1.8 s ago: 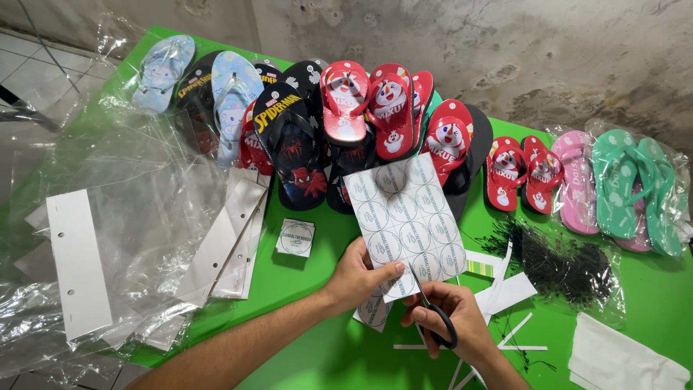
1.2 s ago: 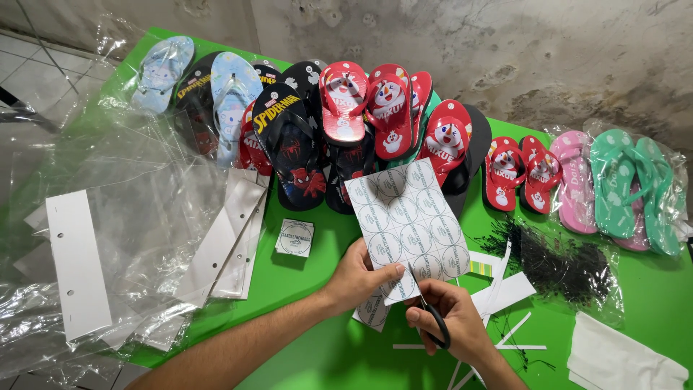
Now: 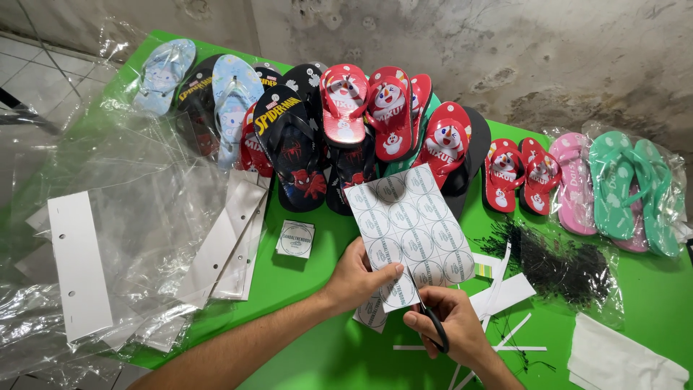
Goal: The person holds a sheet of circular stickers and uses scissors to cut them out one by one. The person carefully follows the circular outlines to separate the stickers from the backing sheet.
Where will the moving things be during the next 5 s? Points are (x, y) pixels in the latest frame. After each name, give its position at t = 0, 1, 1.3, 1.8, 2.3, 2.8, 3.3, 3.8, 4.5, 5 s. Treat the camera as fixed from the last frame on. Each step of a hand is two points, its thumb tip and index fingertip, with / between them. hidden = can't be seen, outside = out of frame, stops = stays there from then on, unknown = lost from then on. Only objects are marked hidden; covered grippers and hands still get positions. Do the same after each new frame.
right hand: (402, 316)/(415, 322) (401, 318)/(406, 308) (403, 319)/(407, 312) (402, 320)/(412, 318) (402, 319)/(406, 316) (401, 320)/(410, 319) (401, 321)/(407, 318) (401, 324)/(407, 316) (396, 320)/(403, 320) (397, 324)/(405, 323)

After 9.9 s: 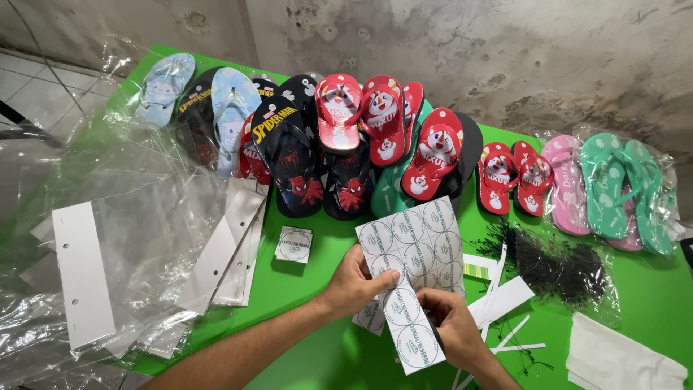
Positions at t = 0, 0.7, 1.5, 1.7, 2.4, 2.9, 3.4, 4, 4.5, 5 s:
strip of four circular stickers: (403, 309) (401, 310) (401, 311) (401, 312) (402, 316) (403, 318) (404, 320) stops

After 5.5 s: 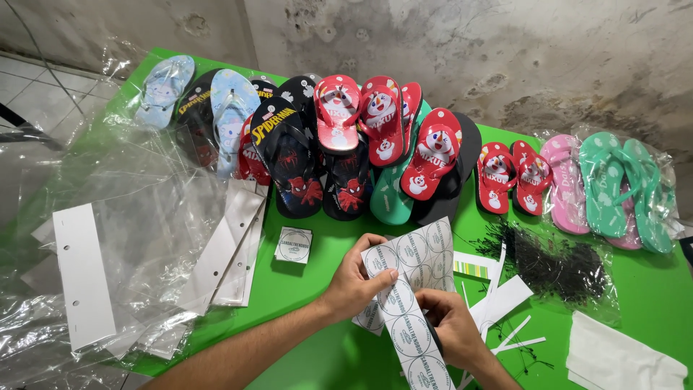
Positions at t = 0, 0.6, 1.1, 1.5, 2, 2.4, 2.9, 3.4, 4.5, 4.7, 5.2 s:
black-handled scissors: (434, 334) (431, 329) (432, 333) (430, 332) (430, 332) (429, 331) (428, 329) (428, 328) (426, 323) stops
sheet of circular stickers: (421, 260) (424, 261) (421, 264) (421, 264) (420, 266) (421, 267) (425, 267) (427, 269) (430, 275) stops
left hand: (396, 272)/(390, 250) (398, 274)/(390, 250) (396, 274)/(390, 252) (395, 275)/(391, 251) (396, 277)/(394, 253) (398, 278)/(394, 253) (400, 280)/(401, 250) (401, 283)/(403, 252) (406, 288)/(409, 258) (406, 288)/(409, 257) (409, 293)/(411, 260)
right hand: (395, 329)/(395, 314) (396, 327)/(399, 319) (396, 328)/(400, 321) (398, 326)/(406, 325) (399, 326)/(403, 324) (399, 323)/(399, 322) (397, 324)/(397, 319) stops

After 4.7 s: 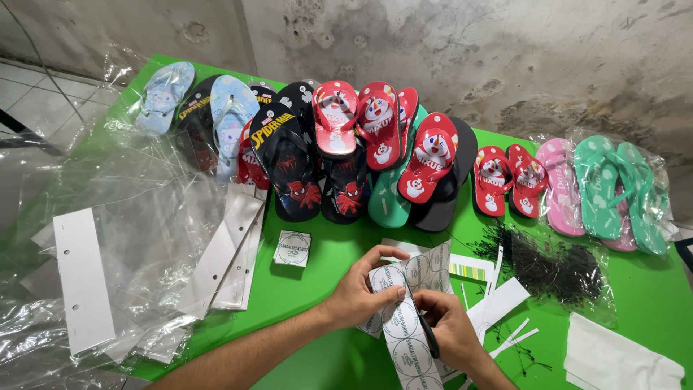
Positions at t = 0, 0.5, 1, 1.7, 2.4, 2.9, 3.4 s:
black-handled scissors: (423, 324) (424, 324) (424, 323) (425, 326) (424, 305) (428, 300) (417, 313)
sheet of circular stickers: (428, 277) (430, 279) (432, 279) (432, 279) (430, 318) stops
strip of four circular stickers: (404, 330) (405, 332) (405, 332) (405, 332) (398, 322) (394, 318) (390, 316)
left hand: (404, 290)/(407, 259) (406, 295)/(408, 262) (407, 299)/(410, 265) (408, 299)/(410, 267) (394, 278)/(391, 245) stops
right hand: (396, 323)/(396, 314) (395, 325)/(396, 317) (396, 324)/(398, 319) (394, 326)/(394, 315) (411, 312)/(425, 294) (410, 309)/(437, 315) (423, 330)/(418, 327)

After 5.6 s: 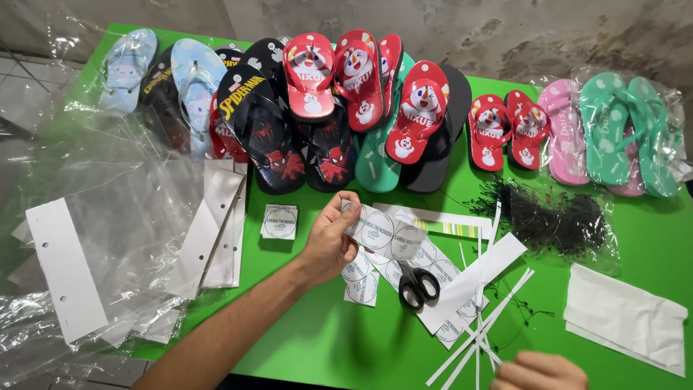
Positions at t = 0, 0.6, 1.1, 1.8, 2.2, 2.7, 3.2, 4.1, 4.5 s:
black-handled scissors: (413, 281) (411, 281) (404, 279) (464, 236) (454, 245) (462, 242) (452, 244) (408, 282) (393, 282)
strip of four circular stickers: (383, 231) (392, 227) (379, 225) (358, 221) (362, 231) (364, 224) (354, 237) (338, 231) (342, 237)
left hand: (358, 205)/(356, 208) (365, 221)/(359, 212) (349, 203)/(350, 204) (353, 209)/(360, 202) (353, 224)/(359, 225) (357, 219)/(360, 222) (375, 244)/(378, 266) (356, 223)/(362, 262) (361, 227)/(354, 265)
right hand: (476, 386)/outside (408, 297)/(423, 272) (400, 296)/(412, 278) (449, 258)/(454, 229) (423, 249)/(446, 236) (434, 241)/(454, 233) (427, 244)/(444, 236) (386, 297)/(394, 289) (370, 295)/(381, 292)

